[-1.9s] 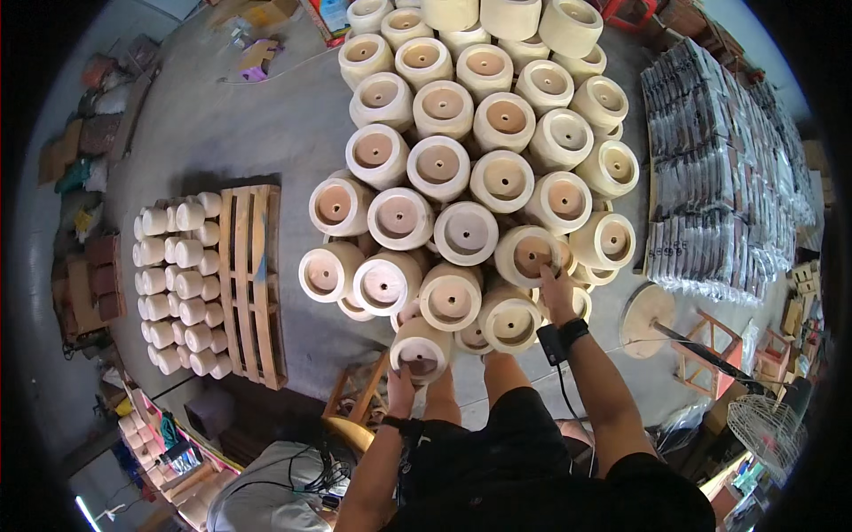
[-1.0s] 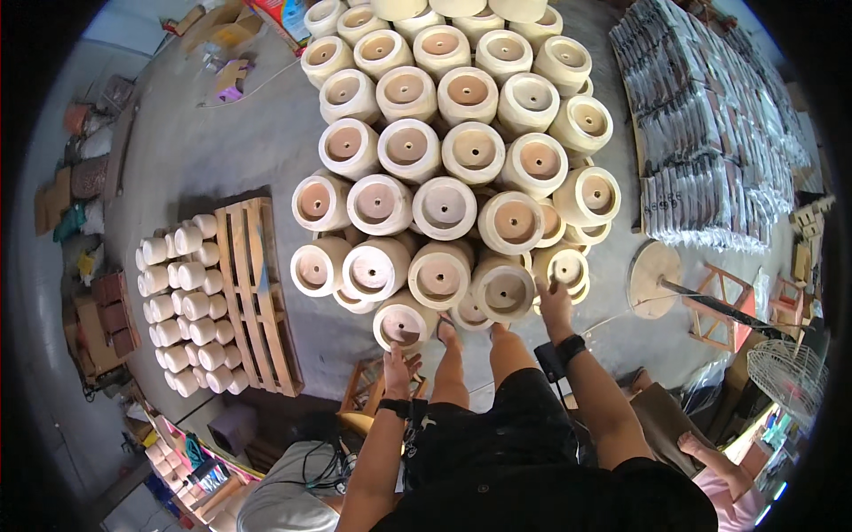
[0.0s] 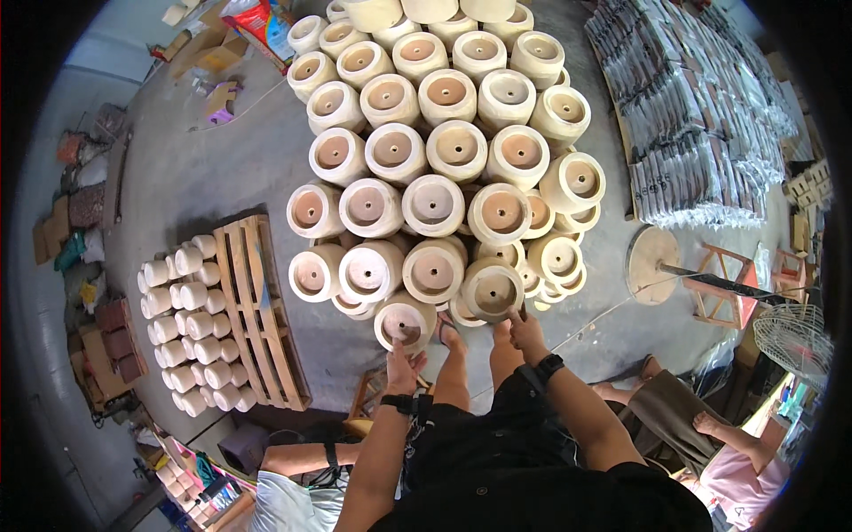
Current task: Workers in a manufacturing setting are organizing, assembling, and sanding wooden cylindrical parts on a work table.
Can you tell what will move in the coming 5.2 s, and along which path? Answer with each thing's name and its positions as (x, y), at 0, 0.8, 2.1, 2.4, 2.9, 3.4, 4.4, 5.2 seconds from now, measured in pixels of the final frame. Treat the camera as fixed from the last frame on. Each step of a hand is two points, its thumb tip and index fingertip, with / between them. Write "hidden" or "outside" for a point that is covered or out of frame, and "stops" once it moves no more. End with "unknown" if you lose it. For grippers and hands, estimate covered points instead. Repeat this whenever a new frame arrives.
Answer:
wooden cylinder with recessed top: (405, 325) (410, 305) (430, 325) (467, 350) (552, 255) (532, 229) (530, 269) (530, 269)
small metal blade tool: (523, 313) (564, 374) (592, 382) (597, 386) (612, 404) hidden hidden (573, 452)
left hand: (395, 339)/(408, 341) (375, 332)/(380, 334) (378, 341)/(372, 332) (444, 372)/(444, 358) (562, 290)/(550, 281) (552, 265)/(543, 259) (496, 362)/(485, 357) (498, 376)/(482, 370)
right hand: (509, 304)/(508, 316) (557, 383)/(567, 377) (589, 394)/(594, 386) (594, 397)/(599, 392) (607, 412)/(610, 410) (605, 307)/(592, 306) (575, 443)/(575, 445) (566, 460)/(569, 459)

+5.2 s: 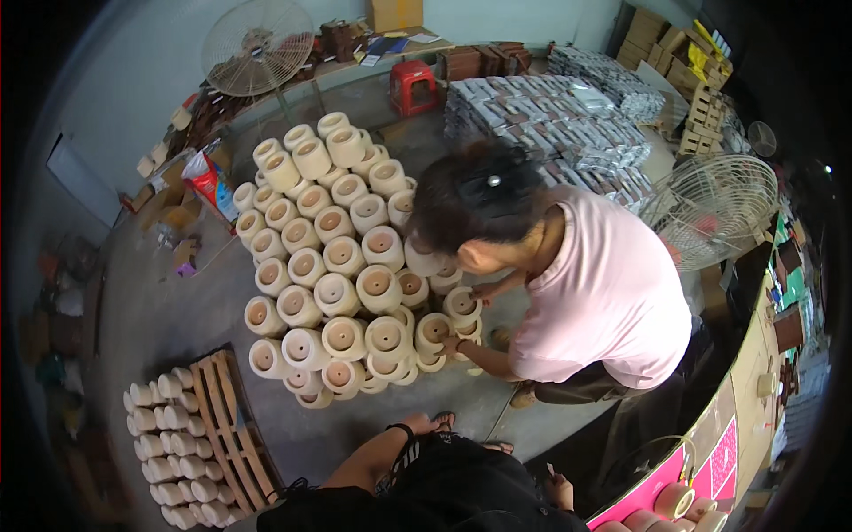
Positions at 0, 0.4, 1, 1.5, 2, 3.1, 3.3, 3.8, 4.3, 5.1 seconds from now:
small metal blade tool: (550, 469) (583, 496) (598, 507) (610, 513) (671, 465) hidden hidden hidden hidden hidden
left hand: (440, 426)/(428, 428) (480, 431)/(466, 428) (583, 449)/(584, 449) (619, 412)/(622, 407) (629, 359)/(629, 354) (805, 272)/(805, 274) (805, 248)/(803, 251) (788, 249)/(788, 251) (757, 292)/(755, 293) (757, 311)/(754, 310)
right hand: (546, 479)/(551, 479) (572, 500)/(570, 499) (591, 511)/(591, 510) (608, 512)/(605, 513) (675, 467)/(672, 471) (816, 323)/(812, 324) (820, 291)/(818, 289) (811, 257)/(808, 260) (818, 272)/(815, 272) (750, 282)/(744, 288)

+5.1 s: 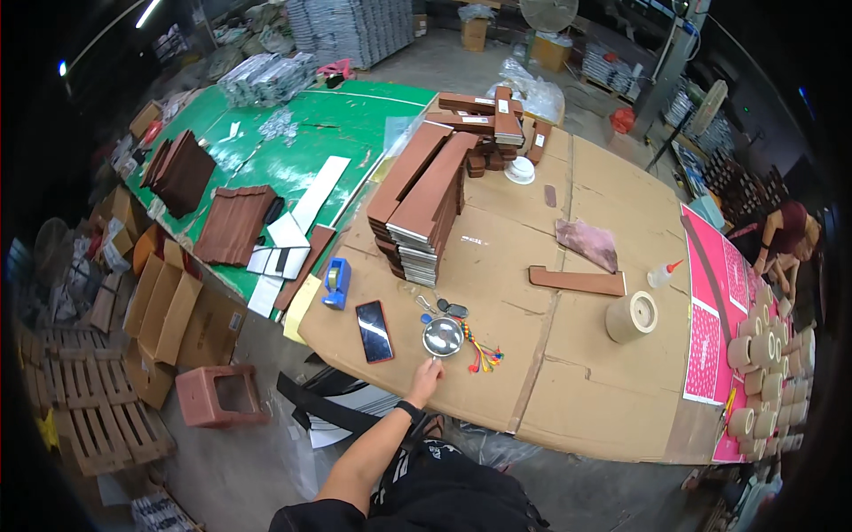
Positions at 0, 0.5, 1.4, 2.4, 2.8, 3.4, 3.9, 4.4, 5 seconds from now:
stainless steel mug: (442, 340) (487, 412) outside hidden hidden hidden hidden hidden hidden
round steel mug lid: (443, 336) (492, 411) hidden outside outside outside outside outside (615, 525)
left hand: (437, 360)/(441, 371) (441, 418)/(433, 431) outside outside outside unknown
right hand: (531, 531)/(535, 523) (525, 521)/(529, 504) outside/(656, 526) outside (638, 519)/(638, 504) (611, 519)/(614, 506) (610, 507)/(613, 496) stops

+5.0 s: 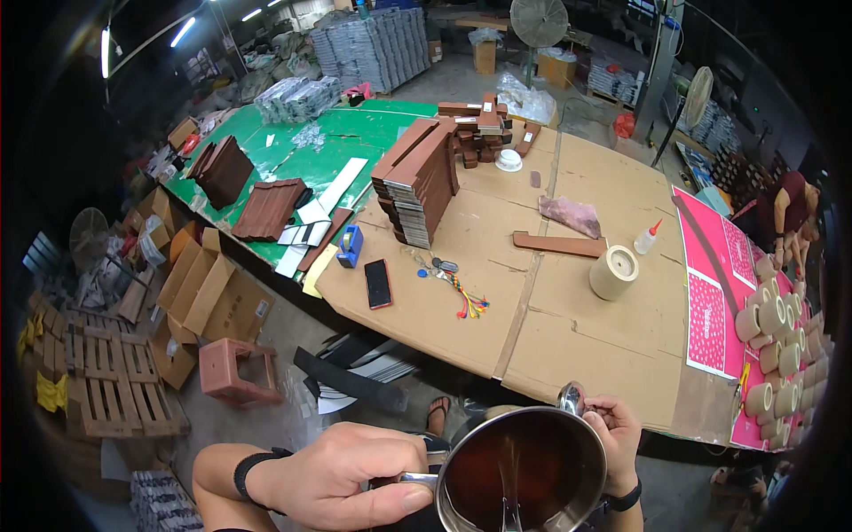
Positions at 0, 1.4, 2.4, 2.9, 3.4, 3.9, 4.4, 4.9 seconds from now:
stainless steel mug: (519, 472) (497, 508) (287, 527) (184, 478) (164, 468) (196, 426) (189, 398) (188, 395)
round steel mug lid: (571, 400) (560, 421) (433, 448) (303, 431) (241, 412) (173, 411) (165, 389) (188, 393)
left hand: (425, 500)/(398, 499) outside outside (166, 531)/(162, 520) (152, 503)/(159, 505) (193, 445)/(198, 451) (185, 417)/(190, 423) (181, 410)/(185, 417)
right hand: (586, 415)/(589, 404) (574, 421)/(576, 408) (443, 447)/(443, 435) (307, 430)/(309, 421) (241, 407)/(242, 399) (179, 418)/(171, 406) (168, 396)/(164, 386) (236, 385)/(237, 373)

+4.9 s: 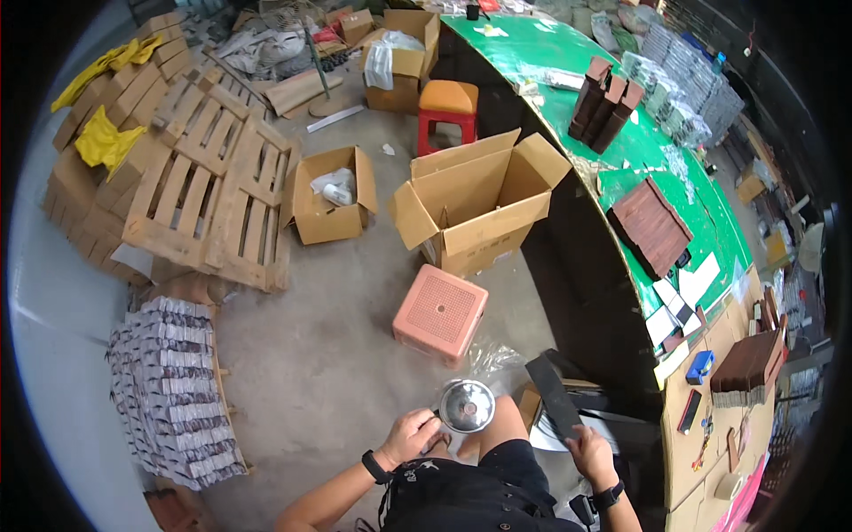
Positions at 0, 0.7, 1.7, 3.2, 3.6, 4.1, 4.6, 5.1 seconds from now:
stainless steel mug: (466, 408) (394, 314) (363, 283) (569, 291) (564, 291) (568, 275) hidden hidden
round steel mug lid: (467, 406) (396, 312) (365, 281) (571, 290) (567, 290) (571, 276) hidden hidden
left hand: (436, 423)/(430, 429) (365, 319)/(358, 331) (336, 271)/(328, 279) (562, 283)/(554, 290) (565, 283)/(558, 290) (520, 281)/(523, 280) (527, 406)/(527, 400) (518, 525)/(520, 520)
right hand: (566, 444)/(575, 431) (506, 402)/(511, 401) (414, 443)/(416, 445) (453, 470)/(451, 477) (427, 439)/(423, 452) (431, 420)/(423, 425) (468, 482)/(462, 470) outside

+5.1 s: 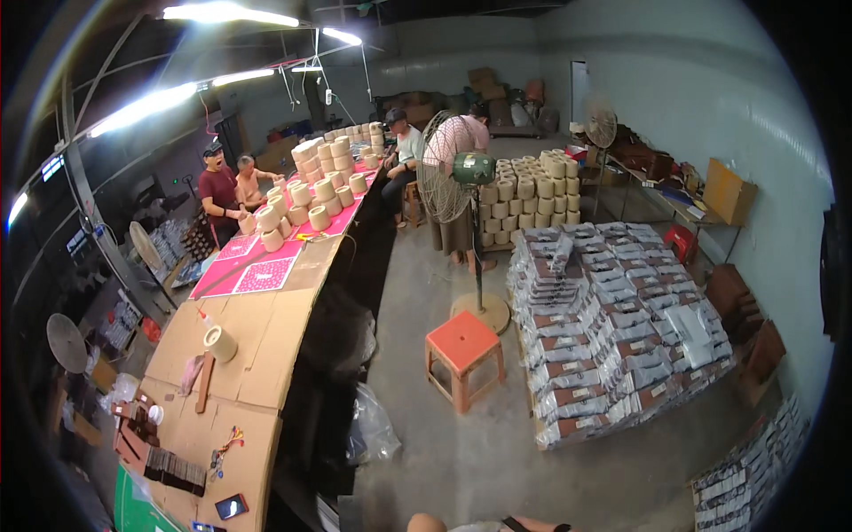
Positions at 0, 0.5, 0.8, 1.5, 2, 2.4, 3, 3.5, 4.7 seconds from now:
left hand: (442, 514)/(439, 511) (377, 475)/(375, 472) (361, 426)/(358, 423) (324, 289)/(299, 285) (278, 267)/(264, 266) (356, 214)/(353, 214) (367, 209)/(364, 210) (361, 209)/(357, 212) (361, 210)/(358, 215)
right hand: (495, 511)/(488, 521) (463, 436)/(459, 448) (441, 393)/(442, 405) (324, 230)/(320, 212) (391, 175)/(389, 174) (406, 205)/(407, 207) (395, 198)/(395, 199) (379, 188)/(381, 191) (361, 188)/(356, 191)

